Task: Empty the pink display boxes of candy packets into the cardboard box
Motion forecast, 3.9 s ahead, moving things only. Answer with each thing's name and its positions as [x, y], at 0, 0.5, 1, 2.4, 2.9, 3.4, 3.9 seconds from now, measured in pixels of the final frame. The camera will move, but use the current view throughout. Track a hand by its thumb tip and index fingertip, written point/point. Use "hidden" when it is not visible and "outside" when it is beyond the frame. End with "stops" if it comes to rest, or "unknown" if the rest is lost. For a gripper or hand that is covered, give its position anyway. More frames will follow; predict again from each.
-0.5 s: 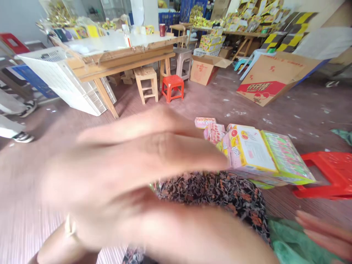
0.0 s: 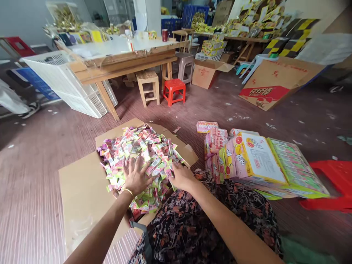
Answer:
pile of pink and green candy packets: [142, 165] [141, 165] [139, 163] [135, 168] [140, 170] [143, 174] [144, 171]
left hand: [154, 177]/[150, 162] [146, 172]/[143, 158] [162, 198]/[163, 179] [160, 148]/[159, 142] [140, 139]/[138, 134] [143, 142]/[141, 138] [135, 165]/[129, 158]
right hand: [171, 179]/[172, 165] [160, 174]/[163, 159] [168, 173]/[167, 164] [151, 167]/[158, 156] [153, 163]/[160, 152] [150, 179]/[151, 157] [155, 175]/[155, 156]

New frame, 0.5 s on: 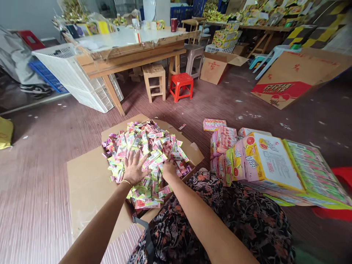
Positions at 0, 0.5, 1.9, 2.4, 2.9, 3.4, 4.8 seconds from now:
pile of pink and green candy packets: [144, 161] [143, 160] [138, 164] [143, 167] [146, 170] [147, 168] [147, 171]
left hand: [150, 168]/[146, 154] [165, 195]/[166, 177] [164, 145]/[163, 138] [144, 135]/[142, 130] [147, 138]/[145, 134] [139, 161]/[133, 153] [133, 173]/[126, 168]
right hand: [163, 171]/[167, 157] [171, 171]/[171, 161] [154, 164]/[161, 153] [157, 160]/[164, 150] [153, 176]/[154, 154] [158, 171]/[159, 153] unknown

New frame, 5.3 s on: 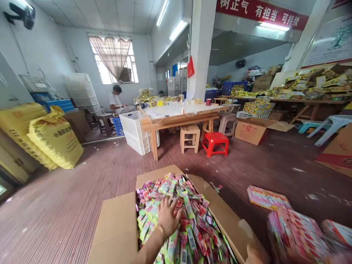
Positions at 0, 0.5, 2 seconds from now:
large open cardboard box: [173, 224] [179, 228] [150, 202]
pile of pink and green candy packets: [176, 221] [175, 227] [158, 197]
left hand: [178, 209]/[176, 197] [205, 209]/[200, 201] unknown
right hand: [246, 233]/[242, 233] [257, 231]/[256, 235] [172, 216]/[172, 223]

